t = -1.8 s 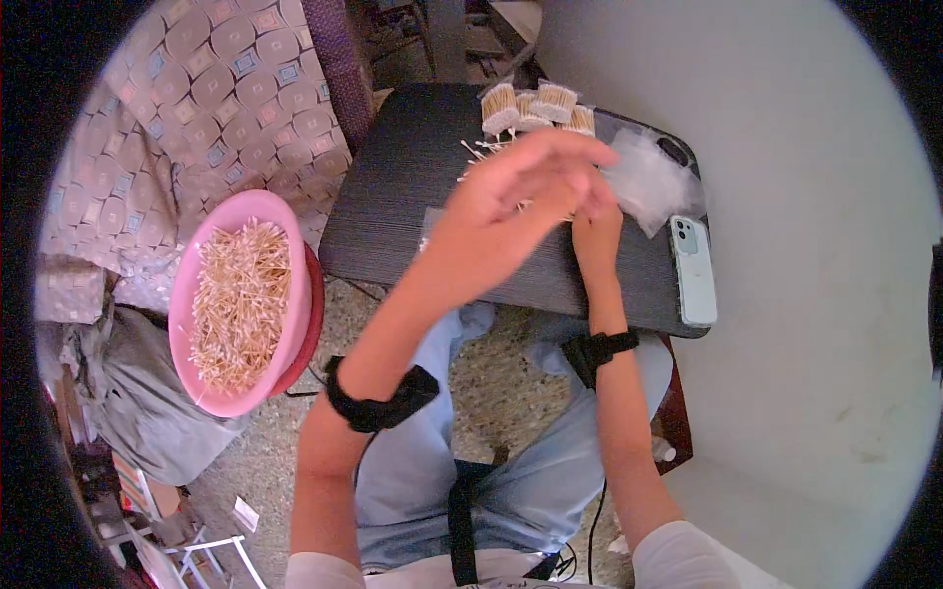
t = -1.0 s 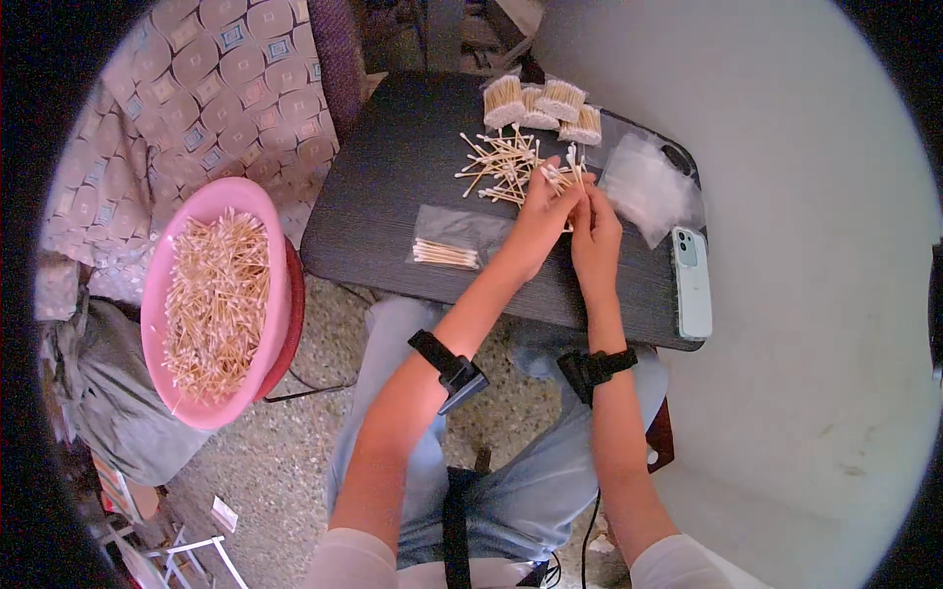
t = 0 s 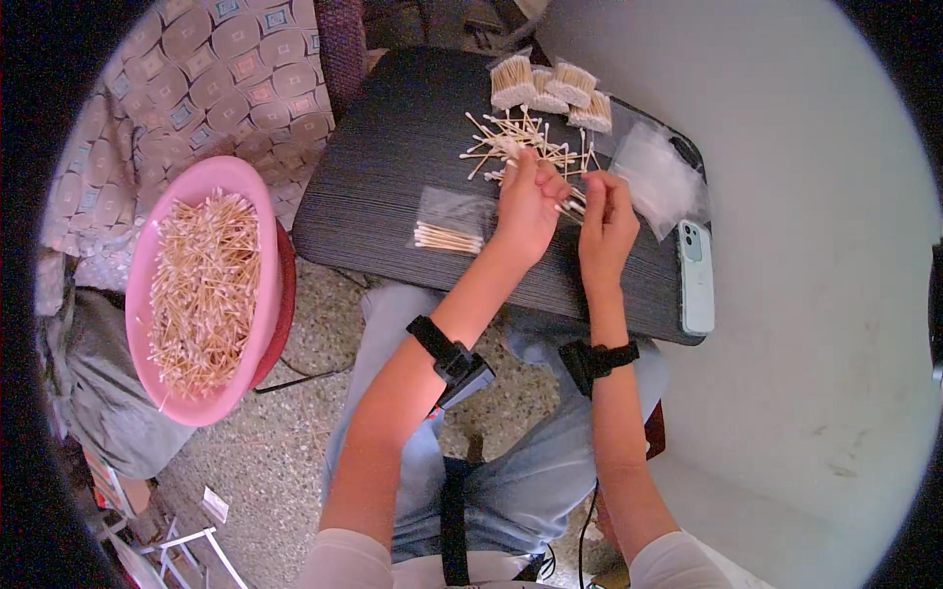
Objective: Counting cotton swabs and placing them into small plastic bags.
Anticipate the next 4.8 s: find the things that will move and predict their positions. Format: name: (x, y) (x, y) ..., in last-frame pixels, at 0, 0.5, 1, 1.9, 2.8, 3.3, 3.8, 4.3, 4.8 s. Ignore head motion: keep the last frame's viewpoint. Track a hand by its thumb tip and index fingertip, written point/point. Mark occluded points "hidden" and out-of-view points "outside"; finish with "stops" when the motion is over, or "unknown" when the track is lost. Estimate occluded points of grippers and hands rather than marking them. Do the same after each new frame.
small clear plastic bag with cotton swabs: (455, 222) (455, 222) (455, 222) (455, 222) (455, 222) (455, 222) (455, 222) (455, 222) (481, 232)
small bunch of cotton swabs: (535, 174) (551, 163) (513, 148) (600, 192) (585, 212) (593, 214) (548, 188) (543, 185) (534, 227)
left hand: (525, 148)/(536, 160) (553, 159)/(575, 167) (505, 130)/(529, 147) (601, 214)/(594, 174) (612, 205)/(601, 216) (594, 197)/(593, 230) (521, 132)/(540, 182) (510, 135)/(567, 161) (498, 259)/(508, 182)
right hand: (591, 183)/(590, 172) (570, 193)/(567, 158) (586, 210)/(589, 249) (617, 181)/(593, 159) (634, 186)/(594, 171) (631, 184)/(594, 170) (567, 191)/(568, 159) (542, 200)/(548, 182) (549, 237)/(547, 235)

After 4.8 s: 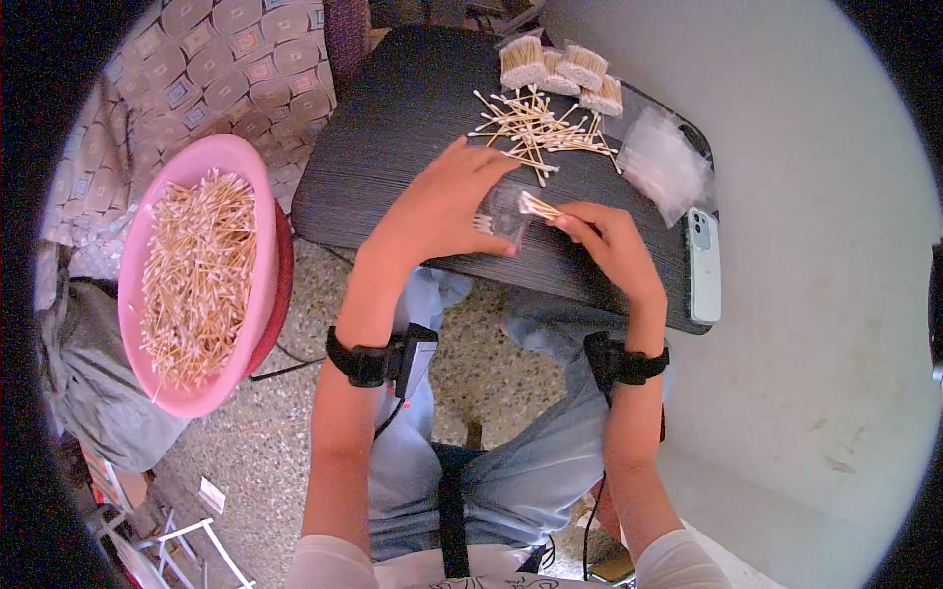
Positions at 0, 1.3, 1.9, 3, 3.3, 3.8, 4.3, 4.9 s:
small clear plastic bag with cotton swabs: (494, 211) (472, 189) (486, 197) (453, 180) (451, 180) (445, 181) (467, 197) (482, 199)
small bunch of cotton swabs: (544, 209) (534, 209) (538, 208) (532, 213) (523, 211) hidden hidden (474, 207)
left hand: (507, 241)/(520, 162) (527, 240)/(543, 183) (522, 205)/(501, 178) (524, 207)/(512, 197) (523, 206)/(510, 200) (523, 196)/(510, 188) (508, 170)/(511, 157) (474, 177)/(476, 168)
right hand: (560, 220)/(557, 218) (543, 223)/(542, 211) (539, 218)/(553, 190) (530, 223)/(537, 204) (525, 220)/(528, 204) (520, 214)/(518, 203) (518, 223)/(509, 206) (507, 210)/(513, 206)

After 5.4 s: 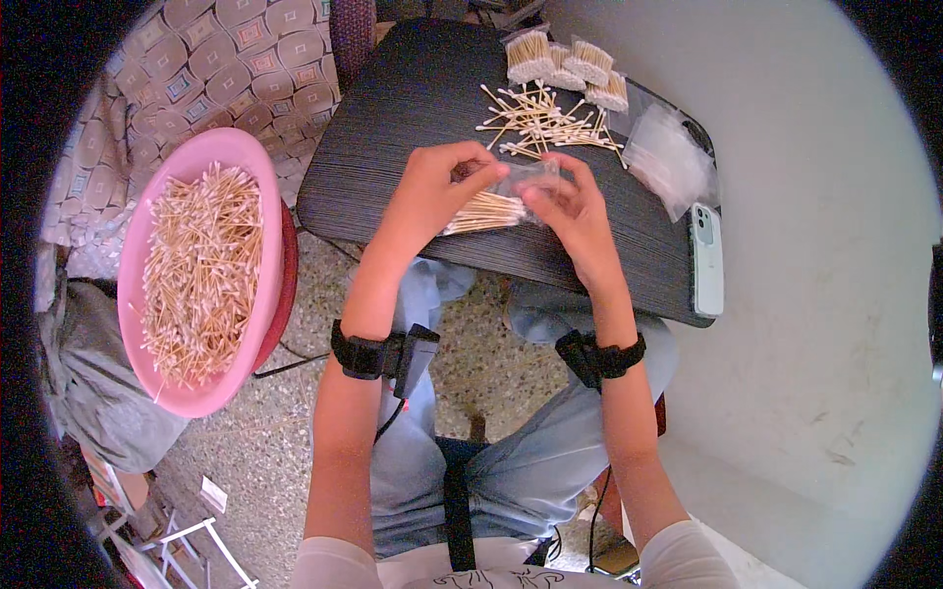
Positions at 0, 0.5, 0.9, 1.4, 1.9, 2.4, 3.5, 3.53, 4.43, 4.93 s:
small clear plastic bag with cotton swabs: (500, 197) (508, 197) (508, 189) (512, 191) (512, 181) (440, 162) (432, 167) stops
left hand: (502, 175)/(491, 174) (507, 165)/(490, 171) (511, 153)/(504, 169) (511, 164)/(503, 162) (486, 149)/(490, 147) (403, 139)/(407, 129) (557, 186)/(563, 156) (557, 186)/(561, 154) (554, 194)/(573, 176) (562, 193)/(565, 161)
right hand: (525, 192)/(530, 177) (533, 187)/(523, 166) (538, 184)/(519, 161) (529, 185)/(520, 180) (529, 183)/(527, 180) (544, 175)/(544, 144) (574, 193)/(578, 150) (575, 192)/(578, 149) (586, 175)/(584, 156) (589, 177)/(589, 160)

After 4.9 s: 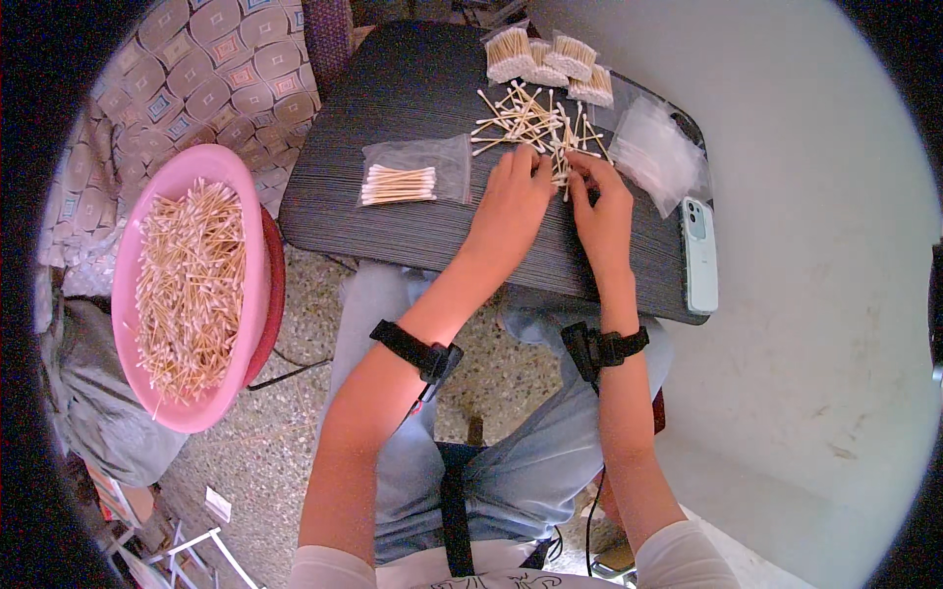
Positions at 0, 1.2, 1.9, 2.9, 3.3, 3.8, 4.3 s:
small bunch of cotton swabs: (558, 175) (562, 214) (551, 204) (552, 206) (554, 202) (560, 204) (558, 210)
left hand: (548, 193)/(549, 160) (535, 213)/(543, 194) (534, 229)/(548, 179) (545, 235)/(542, 174) (548, 219)/(554, 162) (553, 216)/(562, 174) (558, 187)/(554, 157)
right hand: (575, 175)/(574, 158) (574, 185)/(571, 161) (576, 209)/(570, 196) (574, 197)/(561, 184) (567, 197)/(558, 173) (576, 199)/(572, 171) (567, 195)/(565, 175)

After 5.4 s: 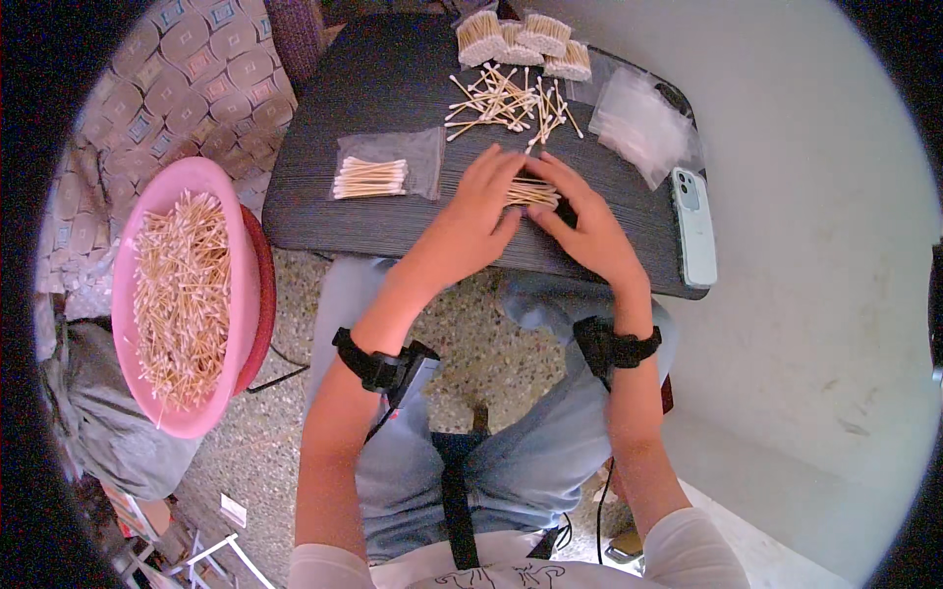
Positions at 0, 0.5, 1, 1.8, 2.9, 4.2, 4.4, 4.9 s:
small bunch of cotton swabs: (532, 194) (534, 197) (532, 199) (535, 193) (508, 169) (480, 156) (478, 158) (447, 166)
left hand: (512, 196)/(520, 150) (505, 203)/(510, 186) (503, 205)/(508, 190) (531, 200)/(536, 174) (499, 145)/(498, 166) (442, 164)/(412, 141) (423, 166)/(406, 149) (409, 154)/(403, 148)
right hand: (537, 202)/(533, 162) (539, 206)/(536, 187) (544, 207)/(537, 193) (541, 177)/(535, 197) (521, 175)/(518, 157) (499, 171)/(510, 177) (496, 174)/(508, 180) (464, 177)/(477, 181)

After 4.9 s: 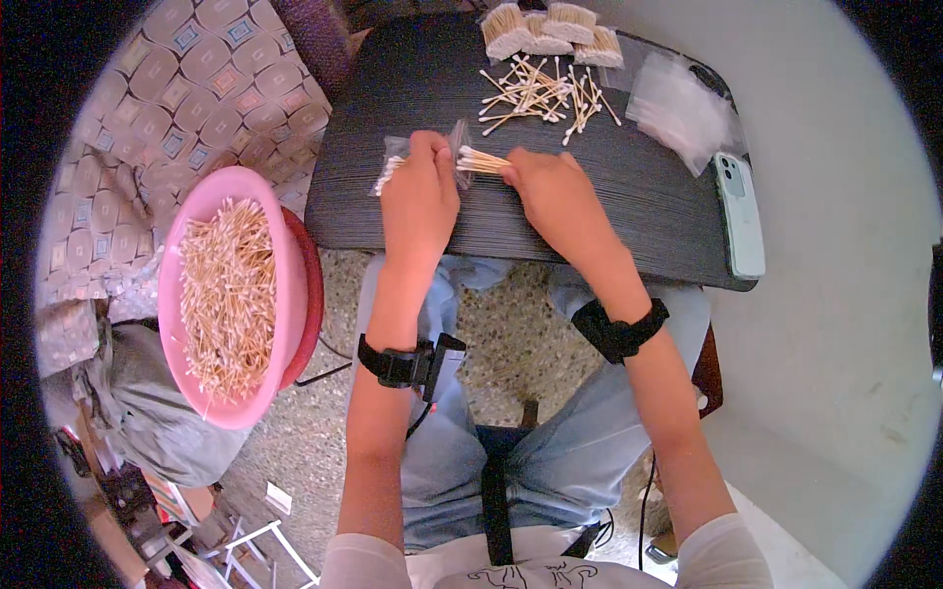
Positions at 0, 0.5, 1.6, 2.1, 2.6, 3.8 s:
small bunch of cotton swabs: (485, 162) (480, 158) (460, 179) (469, 176) (477, 174) (472, 182)
left hand: (445, 152)/(439, 147) (453, 151)/(445, 148) (434, 139)/(433, 143) (461, 148)/(455, 145) (478, 178)/(459, 142) (485, 179)/(466, 145)
right hand: (502, 172)/(516, 175) (490, 172)/(508, 175) (473, 188)/(486, 185) (482, 178)/(491, 176) (489, 185)/(479, 137) (479, 161)/(479, 152)

